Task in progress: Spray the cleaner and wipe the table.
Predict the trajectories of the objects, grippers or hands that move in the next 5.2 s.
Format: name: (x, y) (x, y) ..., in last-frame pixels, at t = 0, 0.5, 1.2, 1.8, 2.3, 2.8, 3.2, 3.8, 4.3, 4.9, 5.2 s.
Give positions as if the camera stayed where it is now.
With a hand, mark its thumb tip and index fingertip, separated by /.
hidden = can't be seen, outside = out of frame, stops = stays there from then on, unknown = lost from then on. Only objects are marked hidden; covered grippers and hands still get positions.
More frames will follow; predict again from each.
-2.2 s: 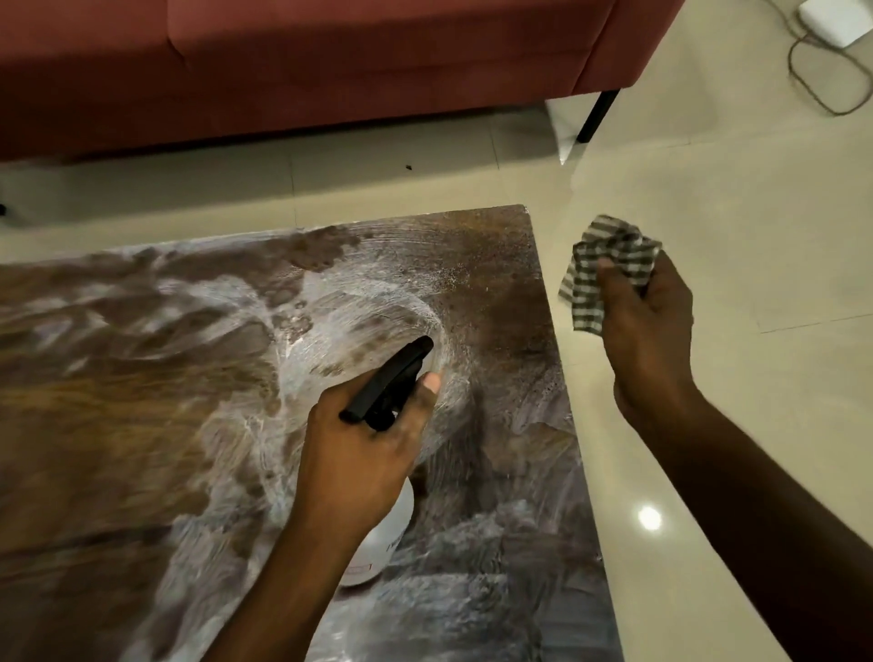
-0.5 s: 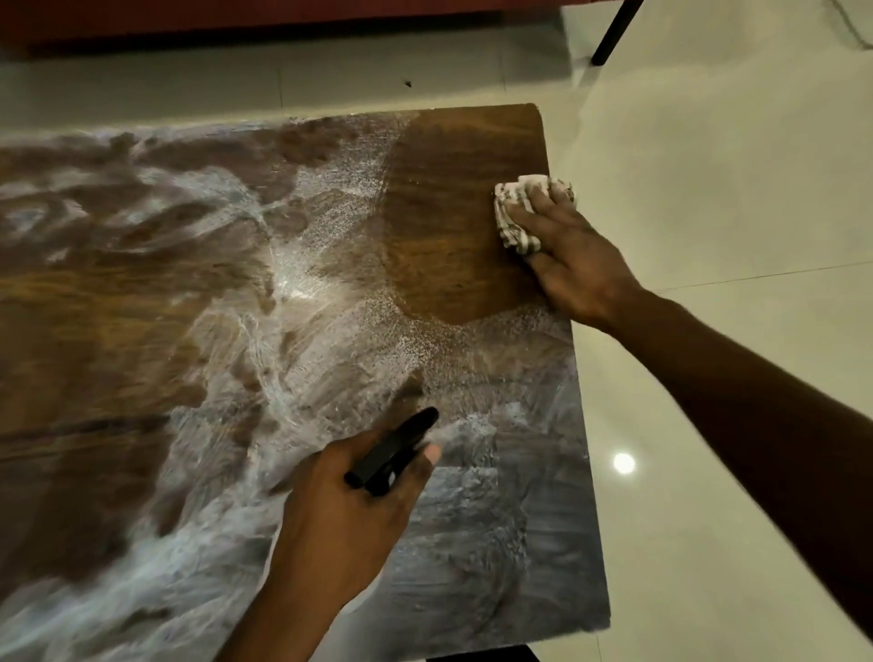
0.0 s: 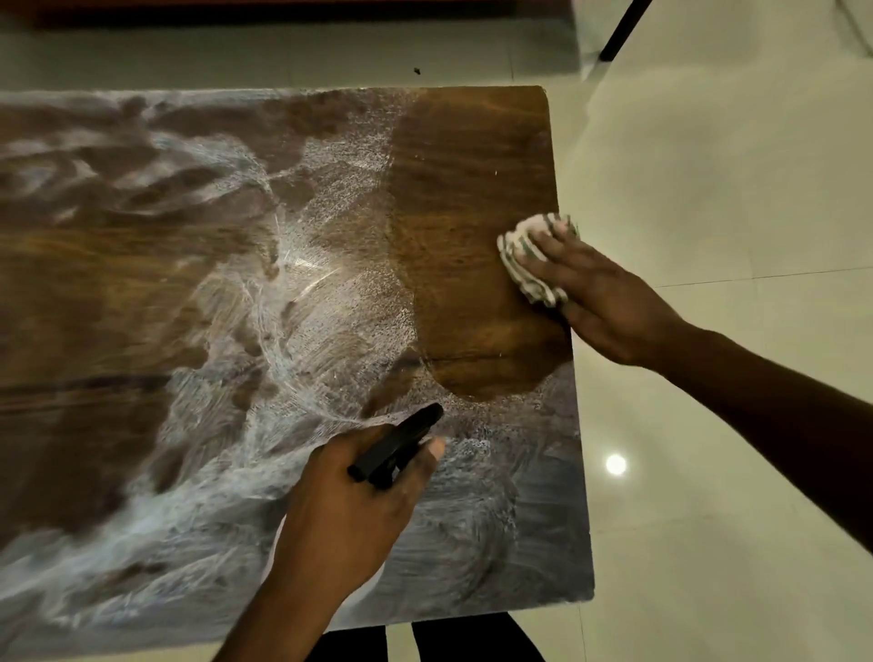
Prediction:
white spray bottle with black trigger: (362, 505) (327, 579) outside outside outside outside outside (129, 623) (155, 528) (196, 409) (194, 392)
checkered cleaning cloth: (537, 257) (552, 296) (532, 392) (527, 514) (516, 513) (460, 440) (306, 594) (302, 511) (291, 377) (369, 242) (364, 291)
left hand: (439, 446)/(414, 469) (418, 525)/(382, 546) (429, 652)/outside outside outside outside (196, 616)/(200, 626) (202, 529)/(208, 525) (220, 436)/(225, 447) (255, 335)/(251, 354) (250, 321)/(250, 328)
right hand: (546, 292)/(514, 243) (561, 334)/(538, 281) (525, 458)/(509, 396) (488, 575)/(489, 506) (486, 561)/(503, 487) (461, 492)/(447, 422) (344, 620)/(283, 590) (332, 537)/(276, 500) (296, 453)/(275, 400) (356, 295)/(345, 229) (415, 313)/(361, 271)

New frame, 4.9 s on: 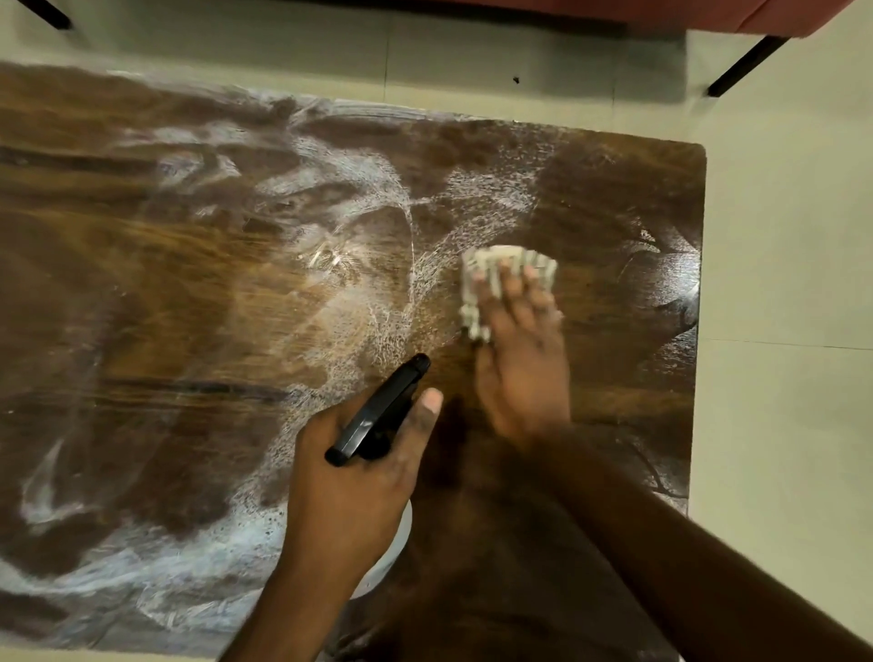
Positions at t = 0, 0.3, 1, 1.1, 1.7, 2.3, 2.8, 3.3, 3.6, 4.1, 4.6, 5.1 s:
white spray bottle with black trigger: (374, 475) (371, 455) (340, 381) (341, 377) (357, 390) (293, 575) outside outside outside outside outside outside
checkered cleaning cloth: (507, 289) (489, 336) (561, 172) (623, 133) (639, 170) (588, 452) (362, 593) (276, 633) (414, 613) (339, 522) (247, 535) (184, 571)
left hand: (434, 402)/(426, 421) (430, 387)/(423, 391) (404, 313)/(396, 323) (408, 310)/(400, 318) (423, 326)/(407, 350) (372, 508)/(359, 514) outside outside outside outside outside outside
right hand: (484, 341)/(483, 271) (539, 367)/(490, 316) (568, 223)/(546, 165) (596, 176)/(601, 125) (645, 224)/(636, 166) (606, 499)/(582, 441) (385, 661)/(331, 610) outside/(251, 653) outside/(400, 595) (349, 576)/(330, 506) (286, 587)/(243, 536) (205, 634)/(173, 587)

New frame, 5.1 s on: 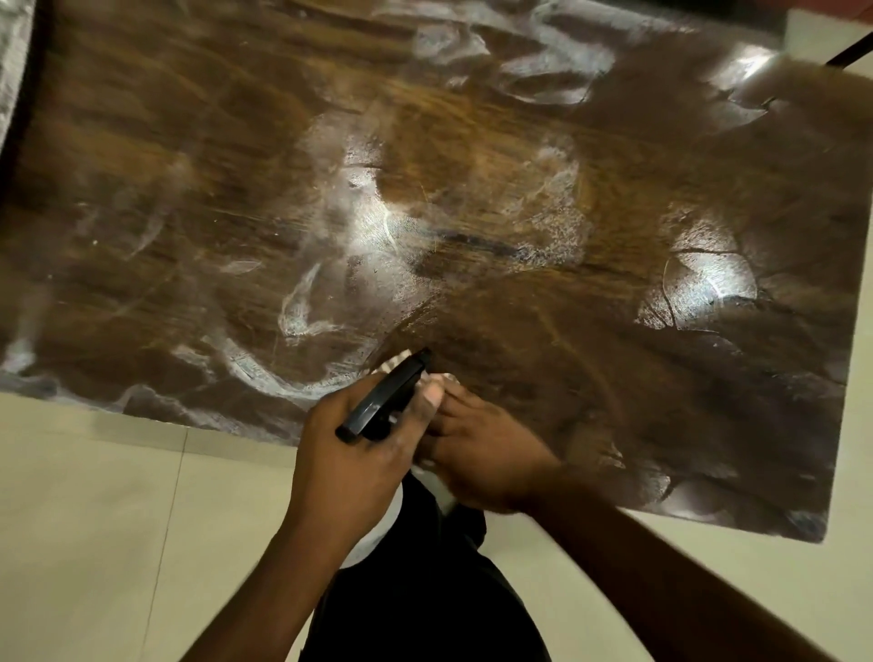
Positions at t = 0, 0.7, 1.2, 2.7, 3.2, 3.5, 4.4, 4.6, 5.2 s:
white spray bottle with black trigger: (371, 457) (436, 336) (462, 274) (431, 107) (377, 110) (346, 124) (269, 192) (249, 230) (200, 437)
checkered cleaning cloth: (416, 393) (474, 326) (492, 213) (545, 66) (393, 117) outside (390, 219) (471, 84) (465, 258)
left hand: (436, 385)/(428, 405) (499, 279)/(481, 294) (522, 218)/(495, 250) (489, 52)/(468, 87) (435, 63)/(423, 90) (405, 70)/(386, 106) (337, 148)/(321, 190) (319, 190)/(306, 226) (274, 376)/(259, 413)
right hand: (438, 445)/(406, 406) (491, 369)/(451, 333) (483, 282)/(468, 223) (563, 114)/(529, 69) (449, 155)/(399, 129) (532, 15)/outside (431, 239)/(377, 205) (446, 146)/(445, 88) (438, 316)/(441, 252)

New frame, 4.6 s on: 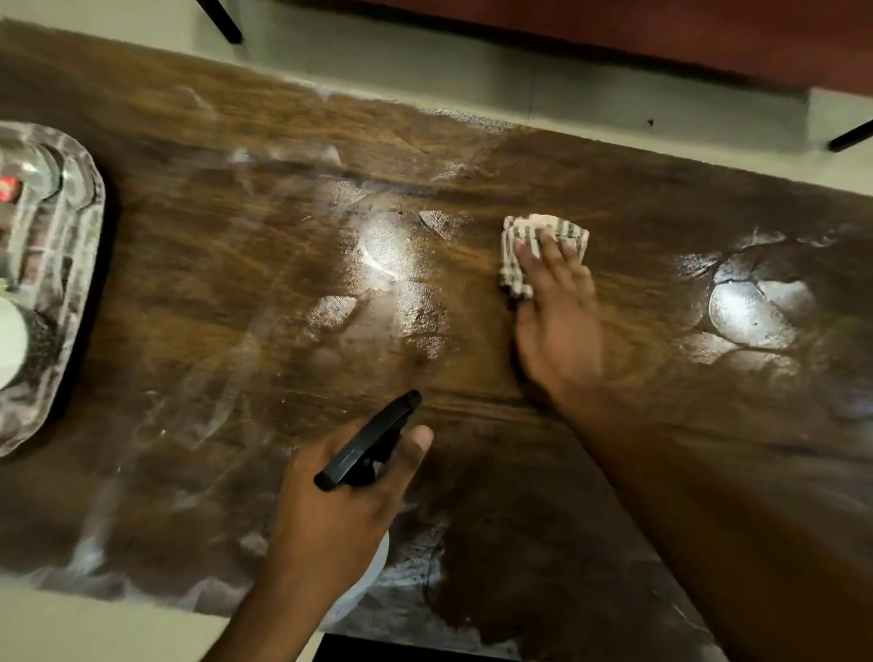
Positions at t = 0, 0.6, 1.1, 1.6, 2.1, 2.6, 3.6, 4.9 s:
white spray bottle with black trigger: (355, 502) outside outside outside outside outside outside outside
checkered cleaning cloth: (542, 254) (545, 439) (556, 599) (418, 642) (270, 590) (362, 524) (297, 462) (188, 300)
left hand: (422, 446)/(408, 479) outside outside outside outside outside outside (33, 568)/(6, 599)
right hand: (516, 314)/(512, 253) (518, 499)/(516, 428) (541, 656)/(544, 580) outside/(431, 634) outside/(246, 600) (301, 578)/(326, 515) (310, 519)/(296, 450) (203, 351)/(168, 288)

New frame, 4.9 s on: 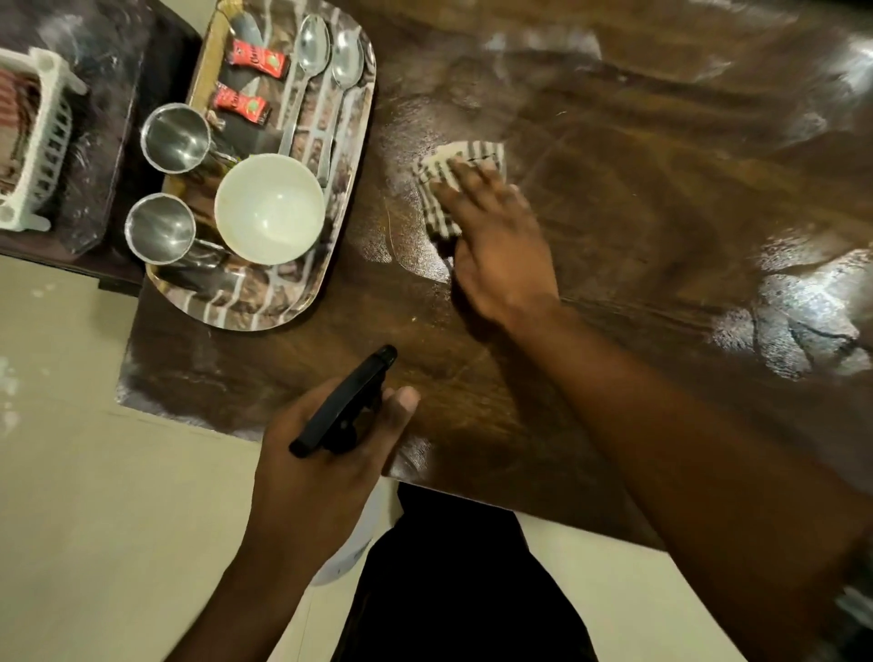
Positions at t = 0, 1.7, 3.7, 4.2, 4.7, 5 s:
white spray bottle with black trigger: (338, 464) hidden (394, 241) (330, 386) (269, 527) (92, 544)
checkered cleaning cloth: (460, 184) (551, 151) outside (478, 342) (363, 414) (522, 481)
right hand: (464, 239)/(439, 171) (629, 161)/(585, 108) (575, 53)/outside (527, 381)/(473, 355) (370, 502)/(336, 441) (515, 539)/(499, 475)

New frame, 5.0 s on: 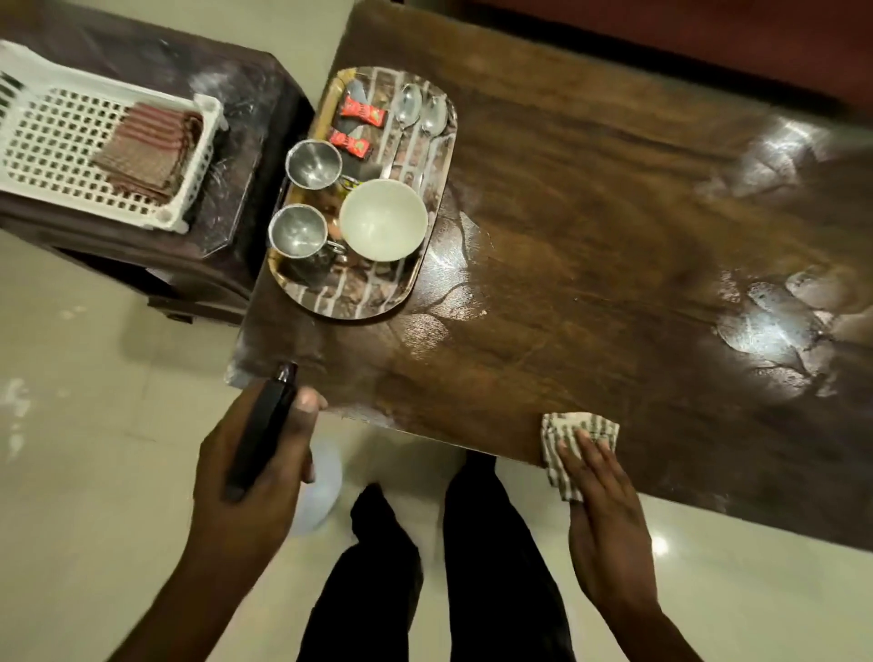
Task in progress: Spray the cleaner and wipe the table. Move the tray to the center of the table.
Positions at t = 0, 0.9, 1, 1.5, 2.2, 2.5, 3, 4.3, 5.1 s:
white spray bottle with black trigger: (284, 461) (245, 381) stops
checkered cleaning cloth: (578, 450) (444, 399) stops
patterned serving tray with cups, bowl, spoons and candies: (364, 191) (364, 191) (364, 191) (365, 192) (390, 165) (447, 109) outside outside (725, 277)
left hand: (311, 394)/(315, 410) (261, 394)/(195, 358) (246, 437)/(203, 416) (338, 305)/(315, 304) (324, 289)/(295, 268) (302, 251)/(273, 196) unknown
right hand: (583, 494)/(566, 438) (438, 328)/(446, 287) (456, 247)/(459, 224) (404, 62)/(400, 52) (451, 42)/(432, 33) outside outside outside outside/(871, 299)

